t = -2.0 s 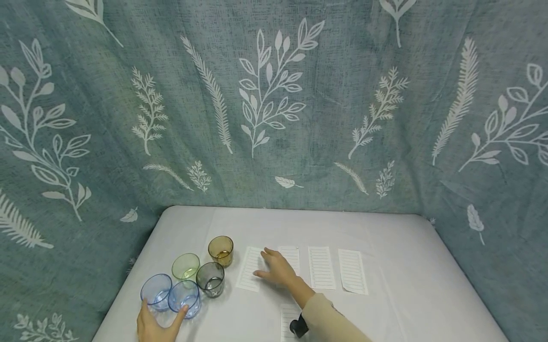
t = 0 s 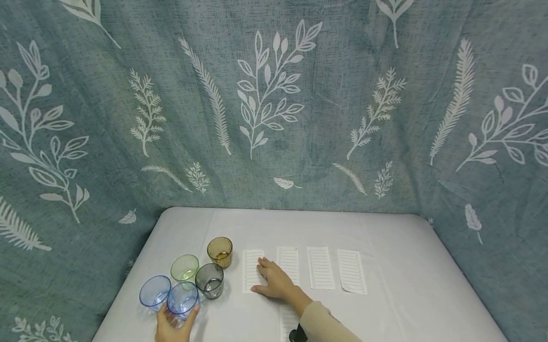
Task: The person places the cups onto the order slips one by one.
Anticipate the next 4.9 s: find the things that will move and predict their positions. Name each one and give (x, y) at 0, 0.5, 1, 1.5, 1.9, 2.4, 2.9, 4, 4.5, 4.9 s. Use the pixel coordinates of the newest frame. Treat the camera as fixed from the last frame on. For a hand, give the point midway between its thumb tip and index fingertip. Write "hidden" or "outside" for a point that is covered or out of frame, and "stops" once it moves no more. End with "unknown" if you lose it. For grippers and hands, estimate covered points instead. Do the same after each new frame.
clear blue cup: (183, 300) (183, 301) (184, 301) (183, 301) (183, 301) (182, 295) (181, 287) (214, 253) (226, 248) (235, 249)
left hand: (190, 301) (190, 301) (191, 300) (191, 300) (192, 299) (190, 294) (190, 286) (220, 253) (233, 247) (241, 248)

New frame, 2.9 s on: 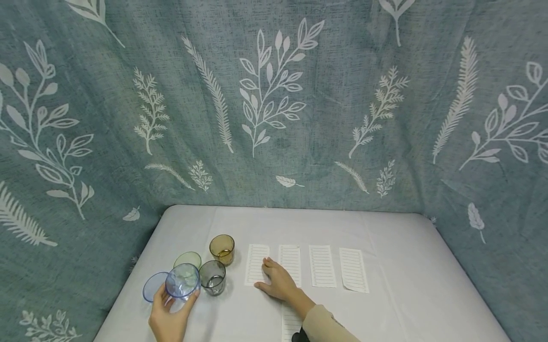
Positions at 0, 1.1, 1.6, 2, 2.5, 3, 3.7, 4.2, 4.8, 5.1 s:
clear blue cup: (183, 282) (216, 249) (228, 244) (237, 246) (246, 245) (252, 244) (254, 247) stops
left hand: (193, 282) (222, 250) (234, 244) (243, 245) (250, 244) (257, 243) (259, 245) stops

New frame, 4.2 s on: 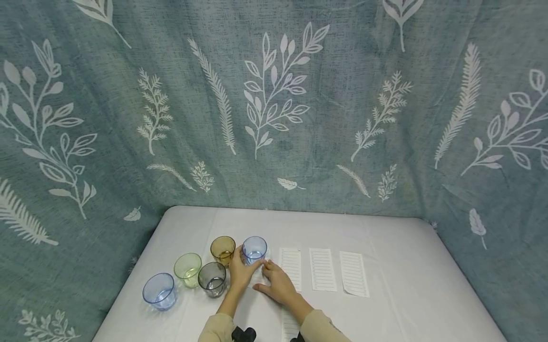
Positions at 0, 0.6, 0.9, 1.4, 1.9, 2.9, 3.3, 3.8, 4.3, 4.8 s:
left hand: (260, 249) (260, 251) (260, 251) (259, 250) (255, 246) (236, 243) (233, 243) (232, 243) (230, 239) (231, 237)
right hand: (265, 273) (265, 272) (265, 272) (265, 272) (265, 273) (276, 266) (292, 268) (297, 276) stops

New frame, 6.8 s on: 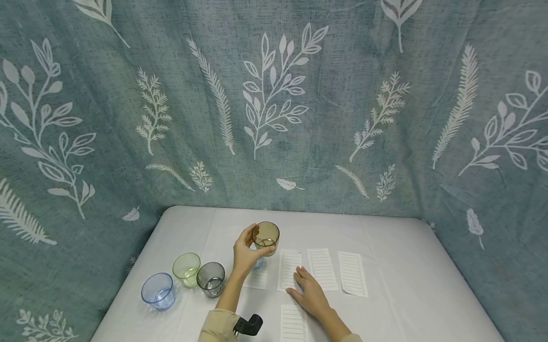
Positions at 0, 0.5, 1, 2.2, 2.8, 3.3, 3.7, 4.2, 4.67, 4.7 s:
clear amber cup: (265, 237) (276, 239) (281, 243) (291, 253) stops
left hand: (271, 232) (281, 235) (286, 238) (296, 249) stops

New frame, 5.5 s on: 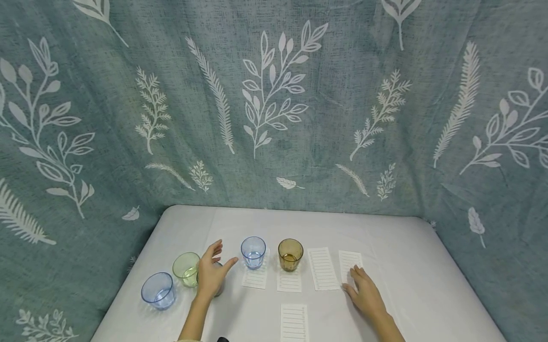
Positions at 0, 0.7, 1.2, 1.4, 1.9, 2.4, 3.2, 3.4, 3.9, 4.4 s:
clear blue cup: (158, 290) (158, 290) (158, 290) (158, 290) (158, 290) (158, 290) (158, 290) (157, 290) (155, 283) (153, 266)
white paper order slip: (352, 269) (360, 270) (362, 275) stops
left hand: (238, 246) (207, 251) (203, 255) (197, 258) (185, 262) (172, 271) (165, 287) (167, 287) (165, 280) (162, 264)
right hand: (352, 274) (359, 276) (327, 271) (326, 273) (328, 275) stops

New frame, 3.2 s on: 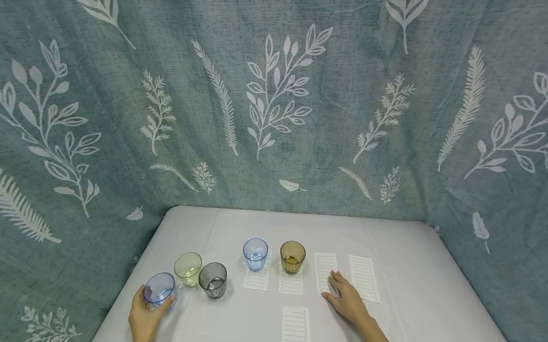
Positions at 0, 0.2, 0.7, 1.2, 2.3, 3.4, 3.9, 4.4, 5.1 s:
clear blue cup: (160, 290) (160, 290) (158, 283) (156, 266) (210, 239) (253, 232) (274, 230) (301, 229) (324, 234)
left hand: (167, 287) (169, 287) (167, 281) (165, 264) (216, 237) (257, 228) (278, 226) (302, 224) (327, 230)

